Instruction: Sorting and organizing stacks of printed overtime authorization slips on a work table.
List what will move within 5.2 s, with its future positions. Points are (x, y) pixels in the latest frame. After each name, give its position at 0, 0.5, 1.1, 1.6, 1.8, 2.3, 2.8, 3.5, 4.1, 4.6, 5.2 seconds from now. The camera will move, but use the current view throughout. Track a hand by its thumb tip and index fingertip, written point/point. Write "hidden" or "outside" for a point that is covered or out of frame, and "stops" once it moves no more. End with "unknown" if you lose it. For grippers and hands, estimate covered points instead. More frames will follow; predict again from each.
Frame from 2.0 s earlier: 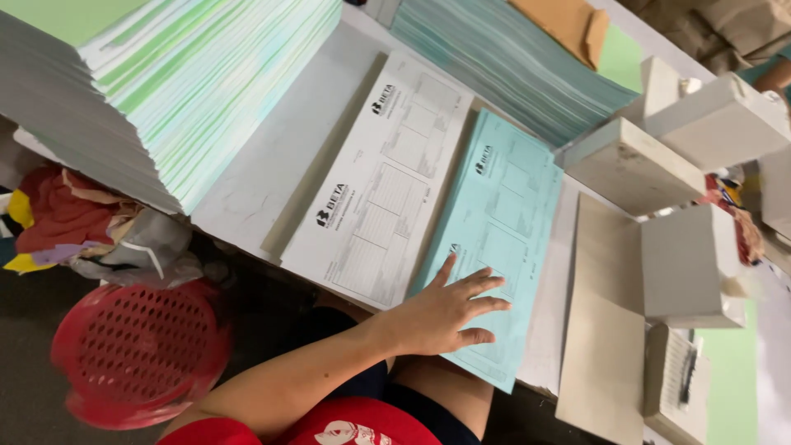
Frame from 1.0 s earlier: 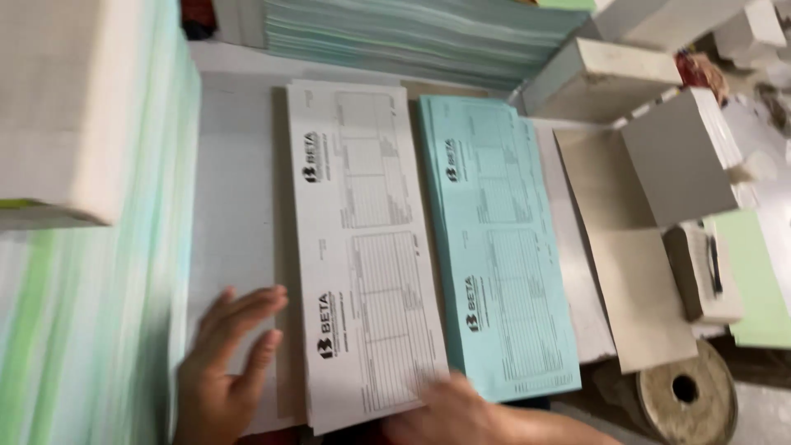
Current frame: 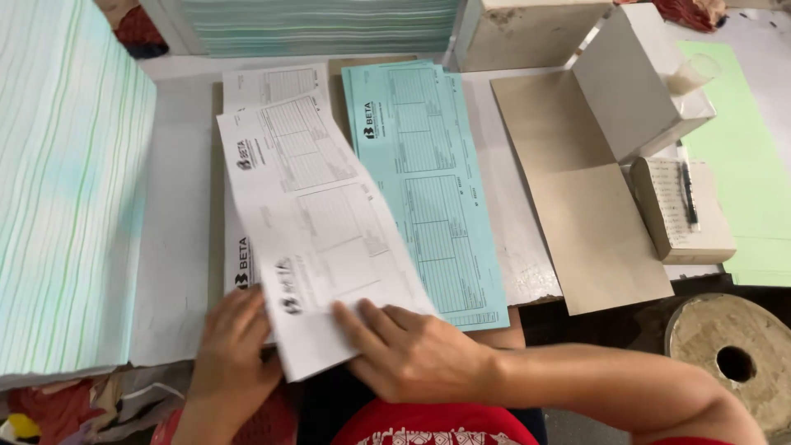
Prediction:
bunch of white and blue slips: (321, 229) (438, 194) (374, 141) (274, 203) (358, 202) (409, 187) (438, 156) (319, 202) (420, 191) (434, 177) (316, 186)
left hand: (283, 334)/(275, 297) (292, 337)/(290, 328) (293, 336)/(283, 335) (297, 325)/(256, 314) (315, 336)/(294, 301) (302, 338)/(304, 319) (297, 328)/(291, 323) (306, 324)/(255, 291) (300, 333)/(300, 328) (306, 338)/(293, 337) (315, 324)/(305, 312)
right hand: (359, 346)/(335, 339) (465, 330)/(459, 315) (397, 240)/(343, 212) (361, 260)/(318, 245) (425, 319)/(431, 296) (463, 305)/(457, 293) (472, 216)/(465, 185) (339, 313)/(353, 294) (465, 331)/(485, 321) (504, 262)/(509, 248) (351, 312)/(339, 298)

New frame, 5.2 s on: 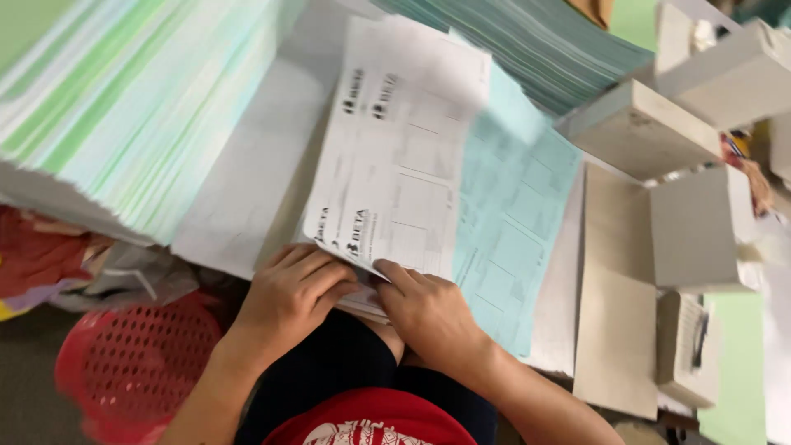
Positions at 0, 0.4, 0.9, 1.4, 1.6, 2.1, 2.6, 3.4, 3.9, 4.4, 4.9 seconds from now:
bunch of white and blue slips: (408, 161) (464, 214) (500, 210) (535, 200) (549, 178) (415, 147) (517, 226) (573, 211) (430, 188) (444, 157) (509, 217)
left hand: (349, 290)/(347, 274) (336, 308)/(347, 271) (319, 287)/(317, 277) (320, 297)/(317, 288) (332, 298)/(325, 289) (355, 299)/(345, 247) (321, 295)/(332, 283) (320, 295)/(314, 287) (339, 296)/(340, 284) (383, 289)/(369, 249) (328, 299)/(335, 288)
right hand: (391, 296)/(388, 278) (481, 327)/(489, 328) (490, 341)/(492, 339) (575, 285)/(585, 263) (551, 280)/(552, 244) (489, 260)/(486, 240) (483, 368)/(491, 366) (605, 295)/(607, 261) (385, 316)/(394, 300) (459, 264)/(445, 238) (487, 360)/(487, 352)

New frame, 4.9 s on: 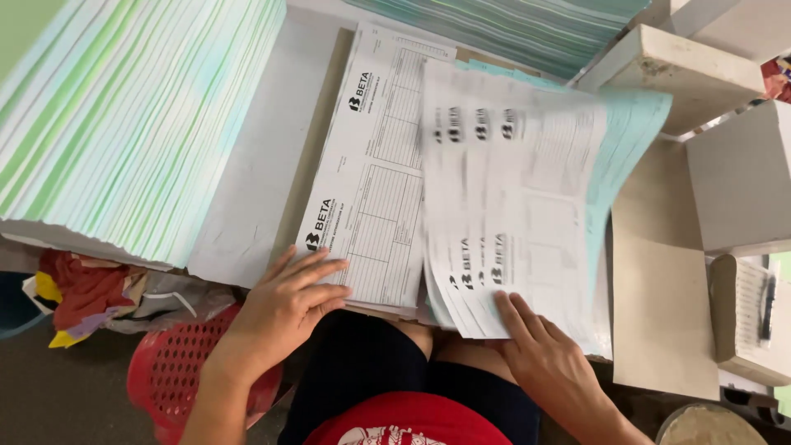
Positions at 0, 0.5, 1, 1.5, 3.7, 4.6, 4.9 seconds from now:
bunch of white and blue slips: (513, 198) (527, 197) (438, 156) (418, 172) (543, 131) (478, 185) (464, 207)
left hand: (340, 309)/(346, 296) (337, 310)/(329, 300) (333, 305)/(330, 297) (347, 293)/(320, 250) (332, 108)/(328, 76) (320, 240)/(300, 199) (313, 235)/(280, 187)
right hand: (511, 348)/(510, 340) (524, 318)/(529, 309) (449, 283)/(453, 252) (385, 289)/(393, 282) outside (566, 294)/(593, 285) (581, 305)/(613, 304)

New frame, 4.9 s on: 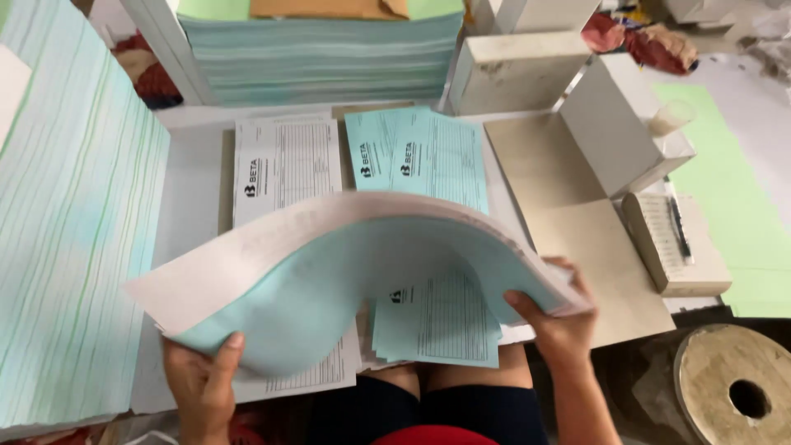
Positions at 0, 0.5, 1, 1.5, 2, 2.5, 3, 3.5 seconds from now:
bunch of white and blue slips: (365, 247) (359, 241) (366, 250) (371, 248) (564, 258) (562, 211) (574, 235) (566, 224)
left hand: (238, 328)/(193, 298) (229, 338)/(222, 317) (213, 339)/(184, 327) (208, 315)/(182, 300) (448, 208)/(451, 150) (429, 306)/(424, 257) (452, 301)/(442, 253) (473, 294)/(466, 254)
right hand: (507, 290)/(534, 277) (517, 280)/(529, 270) (514, 289)/(534, 275) (525, 286)/(529, 271) (647, 333)/(648, 323) (613, 285)/(614, 278) (648, 316)/(654, 301) (622, 304)/(638, 290)

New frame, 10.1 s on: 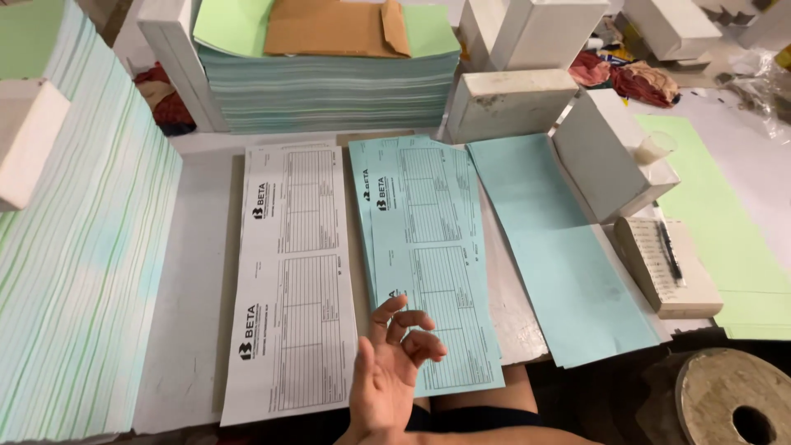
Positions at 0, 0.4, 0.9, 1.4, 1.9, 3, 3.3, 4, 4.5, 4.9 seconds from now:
white printed BETA slip: (293, 262) (293, 262) (293, 262) (293, 262) (293, 262) (299, 280) (299, 277) (374, 264) (395, 254) (392, 242)
left hand: (359, 337)/(406, 300) (412, 327)/(471, 339) (380, 332)/(441, 308) (373, 339)/(437, 309) (285, 378)/(278, 295) (330, 378)/(320, 342) (318, 375)/(308, 363) (284, 384)/(306, 354) (255, 391)/(282, 356) (260, 393)/(283, 356)

